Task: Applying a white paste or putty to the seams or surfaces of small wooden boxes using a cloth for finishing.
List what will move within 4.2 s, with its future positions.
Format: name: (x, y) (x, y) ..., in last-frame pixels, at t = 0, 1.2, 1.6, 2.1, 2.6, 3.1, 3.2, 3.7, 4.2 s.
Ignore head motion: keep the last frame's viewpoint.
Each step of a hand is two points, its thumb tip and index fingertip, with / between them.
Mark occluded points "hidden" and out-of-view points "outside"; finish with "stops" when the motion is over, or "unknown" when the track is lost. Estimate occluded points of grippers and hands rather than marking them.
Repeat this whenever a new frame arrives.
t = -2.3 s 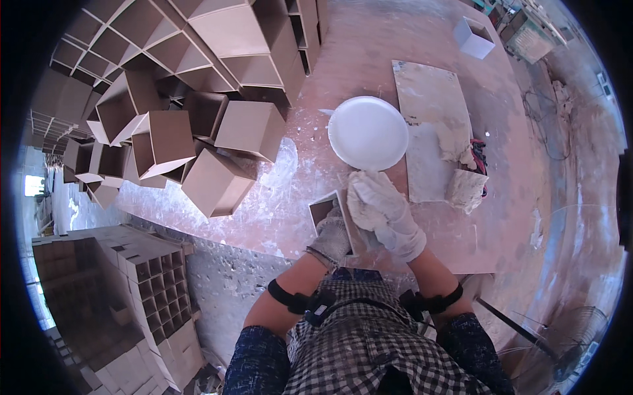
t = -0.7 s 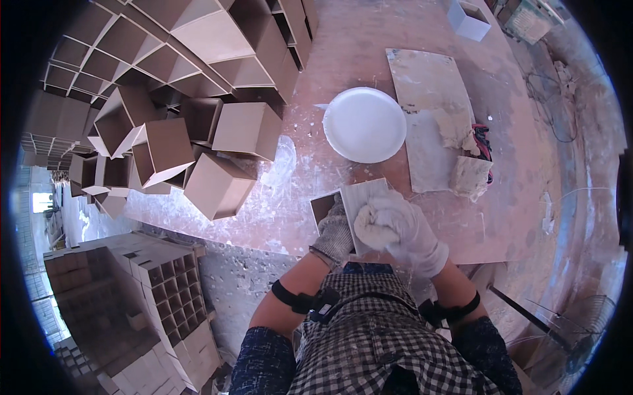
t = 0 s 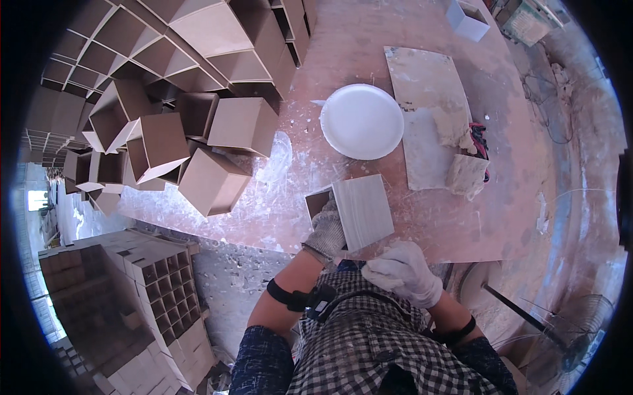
white-coated wooden box: (353, 212) (329, 226) (326, 208) (335, 210) (335, 213) (340, 211) (333, 213) (340, 209) (337, 218)
paste-soaked white cloth wad: (378, 271) (338, 207) (372, 283) (378, 194) (344, 194) (359, 181) (348, 221) (342, 261) (339, 200)
left hand: (366, 229)/(356, 201) (340, 224)/(341, 205) (332, 229)/(335, 204) (333, 220)/(338, 199) (341, 208)/(340, 191) (343, 200)/(344, 192) (341, 205)/(344, 195) (347, 210)/(351, 195) (361, 201)/(355, 186)
right hand: (382, 272)/(371, 265) (357, 223)/(336, 213) (376, 286)/(364, 280) (384, 209)/(370, 195) (348, 198)/(341, 184) (357, 196)/(351, 193) (351, 227)/(349, 225) (345, 258)/(333, 251) (341, 207)/(338, 186)

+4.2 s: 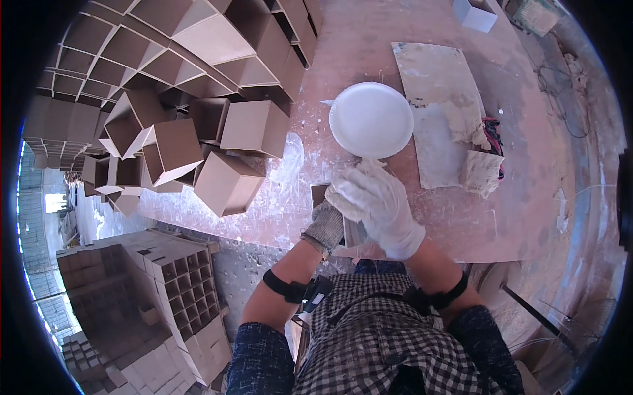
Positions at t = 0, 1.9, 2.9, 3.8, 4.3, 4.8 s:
white-coated wooden box: (348, 217) (340, 212) (338, 213) (354, 210) (353, 205) (339, 208)
paste-soaked white cloth wad: (343, 200) (356, 199) (339, 207) (369, 178) (400, 261) (374, 183)
left hand: (372, 200)/(366, 184) (357, 209)/(361, 196) (358, 211)/(365, 192) (362, 208)/(363, 191) (351, 207)/(360, 192) (330, 205)/(333, 188)
right hand: (346, 207)/(341, 186) (362, 203)/(358, 184) (341, 206)/(346, 201) (368, 184)/(369, 177) (394, 261)/(391, 252) (382, 194)/(374, 166)

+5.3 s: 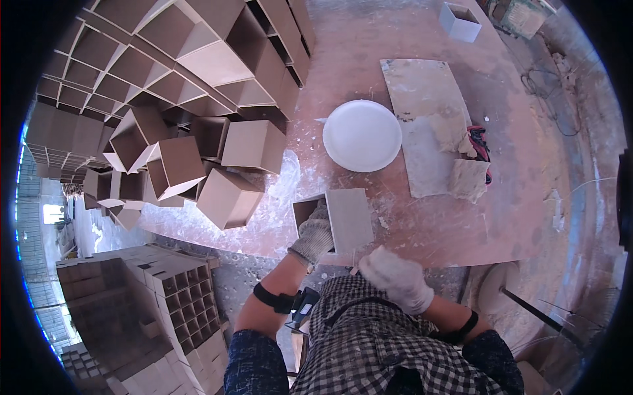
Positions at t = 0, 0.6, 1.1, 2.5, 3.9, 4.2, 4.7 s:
white-coated wooden box: (337, 220) (331, 231) (343, 234) (348, 226) (330, 239) (332, 224) (330, 220)
paste-soaked white cloth wad: (371, 269) (419, 142) stops
beige square rag: (469, 180) (469, 180) (466, 188) (381, 217) (362, 233) (362, 246) (356, 244)
left hand: (346, 224)/(342, 199) (346, 234)/(353, 225) (347, 228)/(361, 219) (351, 220)/(355, 208) (330, 222)/(340, 209) (337, 217)/(339, 201) (331, 220)/(331, 203)
right hand: (378, 282)/(365, 262) (422, 181)/(420, 154) (460, 185)/(461, 158) (381, 231)/(385, 195) (357, 249)/(359, 226) (357, 260)/(350, 244) (350, 255)/(351, 236)

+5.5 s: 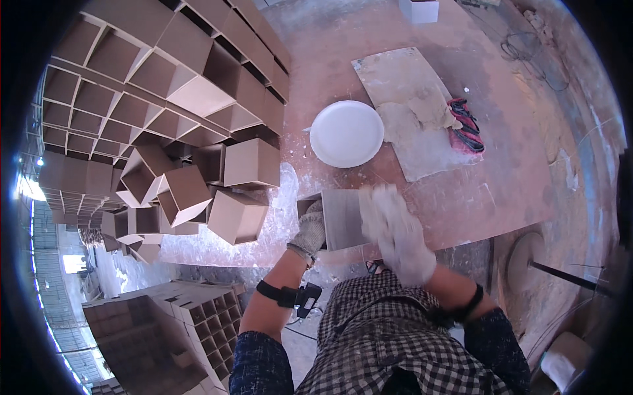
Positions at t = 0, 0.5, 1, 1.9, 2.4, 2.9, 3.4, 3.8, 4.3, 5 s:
white-coated wooden box: (337, 219) hidden hidden (352, 212) (355, 210) (352, 205) (354, 208) (357, 234) (357, 224) (356, 222)
beige square rag: (371, 207) hidden hidden (374, 228) (359, 222) (339, 214) (371, 207) (371, 215) (390, 258) (385, 205)
right hand: (369, 234)/(367, 203) (339, 259)/(333, 230) (368, 282)/(361, 273) (377, 238)/(364, 220) (357, 246)/(347, 216) (349, 239)/(336, 213) (376, 228)/(368, 202) (378, 224)/(371, 201) (387, 278)/(377, 256) (389, 233)/(382, 204)

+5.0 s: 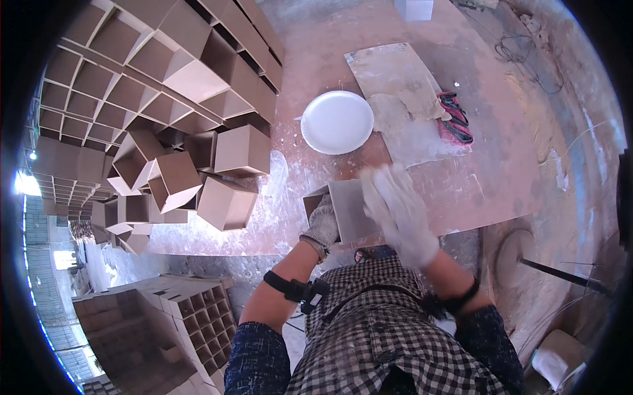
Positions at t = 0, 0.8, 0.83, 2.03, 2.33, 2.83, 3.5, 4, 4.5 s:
white-coated wooden box: (344, 211) (343, 200) (346, 200) (311, 37) (440, 30) outside outside outside outside
beige square rag: (374, 190) (360, 185) (354, 182) (491, 152) (543, 48) (534, 126) (545, 114) (545, 112) (514, 101)
left hand: (346, 205)/(347, 192) (344, 193)/(347, 181) (347, 189)/(350, 176) (316, 26)/(311, 8) (445, 25)/(439, 14) outside outside outside (451, 151)/(444, 141)
right hand: (378, 217)/(370, 188) (374, 206)/(366, 168) (367, 202)/(356, 164) (498, 160)/(489, 127) (540, 64)/(538, 39) (528, 136)/(528, 119) (551, 123)/(542, 114) (544, 118)/(536, 109) (518, 112)/(511, 94)

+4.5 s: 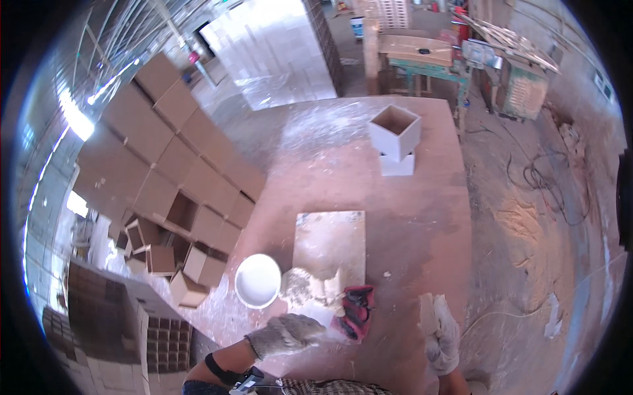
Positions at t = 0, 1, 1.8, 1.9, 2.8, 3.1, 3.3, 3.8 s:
beige square rag: (427, 315) (319, 353) (311, 357) stops
plain brown wooden box: (205, 265) (205, 265) (208, 269) (210, 269) (220, 275) (221, 274) (217, 278) (218, 302)
left hand: (318, 341)/(323, 329) (205, 278)/(200, 263) (209, 272)/(212, 255) (209, 272)/(212, 257) (223, 295)/(222, 287) (223, 293)/(222, 287) (223, 299)/(220, 293) (226, 321)/(223, 317)
right hand: (426, 327)/(436, 303) (318, 359)/(317, 346) (352, 332)/(349, 319) (354, 331)/(351, 318) (397, 280)/(402, 270) (365, 299)/(385, 282) (365, 310)/(391, 303) (360, 299)/(378, 295)

